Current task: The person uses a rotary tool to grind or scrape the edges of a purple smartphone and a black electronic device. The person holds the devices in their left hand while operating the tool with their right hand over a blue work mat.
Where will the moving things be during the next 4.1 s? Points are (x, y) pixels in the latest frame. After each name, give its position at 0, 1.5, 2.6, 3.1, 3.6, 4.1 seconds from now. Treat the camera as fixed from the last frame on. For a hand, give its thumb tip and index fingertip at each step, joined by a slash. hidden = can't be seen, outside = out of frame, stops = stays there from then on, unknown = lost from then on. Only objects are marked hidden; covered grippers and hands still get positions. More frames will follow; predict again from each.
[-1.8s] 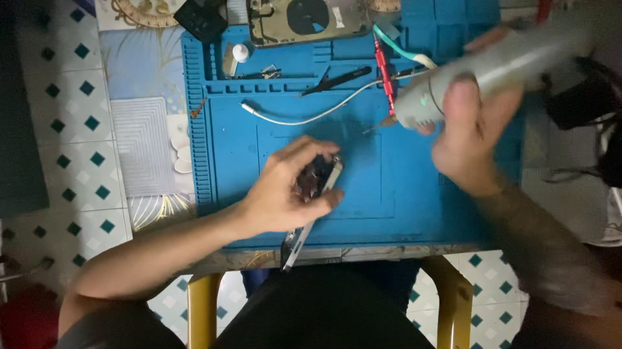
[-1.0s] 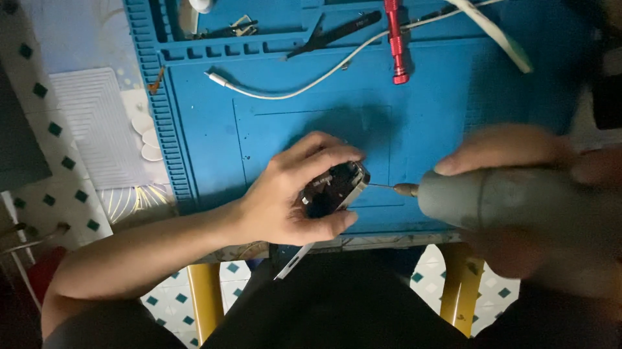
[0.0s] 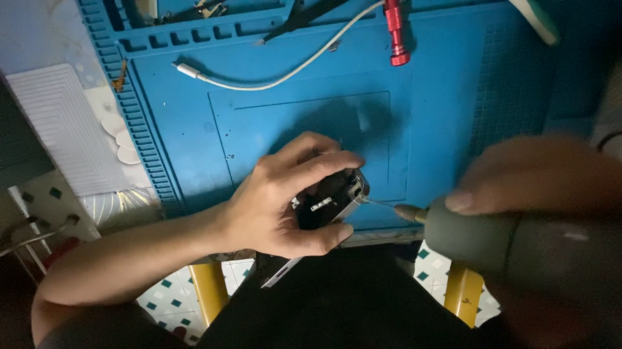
grey rotary tool: (520, 250) (457, 272) (443, 269) (445, 277) stops
opened smartphone with metal frame: (316, 223) (301, 226) (306, 212) (306, 210) (305, 210) (297, 210)
left hand: (345, 232)/(356, 163) (336, 229)/(345, 163) (335, 221)/(344, 157) (336, 222)/(345, 156) (334, 220)/(345, 155) (329, 217)/(352, 159)
right hand: (501, 270)/(448, 225) (450, 269)/(433, 250) (443, 287)/(432, 235) (433, 249)/(403, 246) (450, 281)/(432, 236) (448, 265)/(426, 244)

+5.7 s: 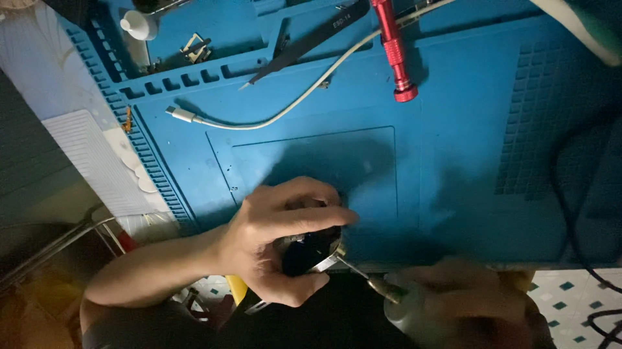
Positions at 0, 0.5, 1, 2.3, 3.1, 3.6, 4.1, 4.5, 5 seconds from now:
right hand: (456, 274)/(462, 281) (462, 291)/(445, 287) (423, 313)/(414, 300) (437, 325)/(431, 298) (440, 320)/(418, 308) (450, 325)/(437, 297) (436, 318)/(421, 302) (432, 294)/(414, 287) (428, 285)/(444, 284)

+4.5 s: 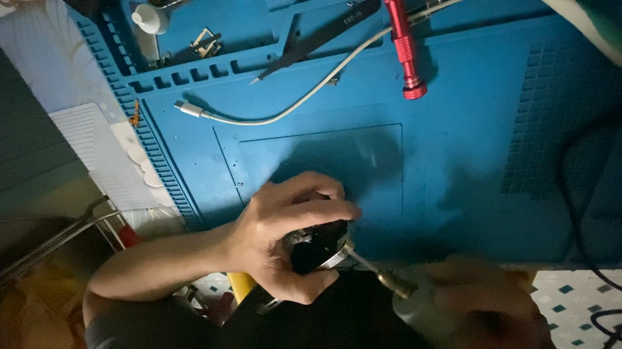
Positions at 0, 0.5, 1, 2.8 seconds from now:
right hand: (440, 292)/(420, 285) (433, 284)/(449, 284) (451, 326)/(430, 297) (450, 332)/(422, 309)

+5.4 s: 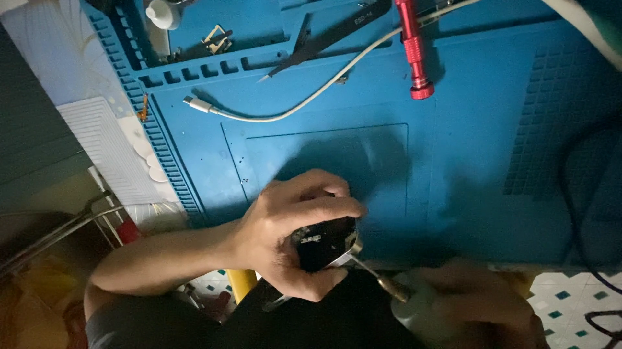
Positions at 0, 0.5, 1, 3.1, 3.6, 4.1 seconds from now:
right hand: (441, 320)/(413, 302) (447, 294)/(442, 288) (439, 325)/(428, 301) (482, 273)/(465, 284) (437, 314)/(423, 297) (445, 325)/(427, 306)

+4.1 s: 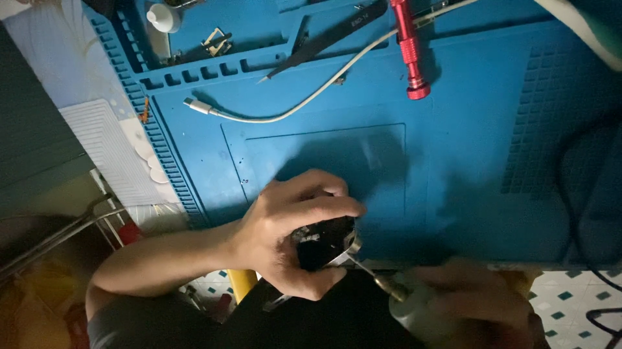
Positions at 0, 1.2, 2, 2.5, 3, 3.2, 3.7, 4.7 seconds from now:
grey rotary tool: (431, 320) (433, 323) (440, 320) (454, 299) (462, 323) (463, 324) (467, 298) (463, 309)
opened smartphone with metal frame: (315, 255) (315, 258) (316, 257) (281, 294) (288, 296) stops
left hand: (343, 275)/(359, 213) (341, 273)/(361, 214) (342, 276)/(359, 215) (321, 297)/(338, 249) (328, 298)/(344, 253) (328, 299)/(345, 253) (326, 303)/(343, 255) (326, 300)/(343, 248)
right hand: (448, 322)/(430, 303) (438, 320)/(416, 308) (477, 310)/(466, 296) (445, 296)/(440, 260) (439, 322)/(453, 284) (433, 332)/(453, 300) (461, 291)/(450, 254) (455, 299)/(453, 265)

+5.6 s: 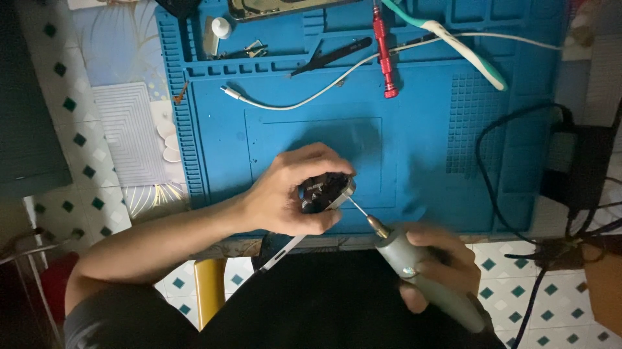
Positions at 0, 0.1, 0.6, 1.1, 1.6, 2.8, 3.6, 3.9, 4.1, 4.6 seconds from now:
right hand: (423, 273)/(418, 240) (424, 268)/(420, 240) (406, 289)/(417, 265) (418, 277)/(418, 249) (411, 283)/(416, 254) (411, 284)/(416, 252) (415, 275)/(416, 242) (410, 281)/(416, 257) (404, 283)/(414, 262) (413, 275)/(412, 248)

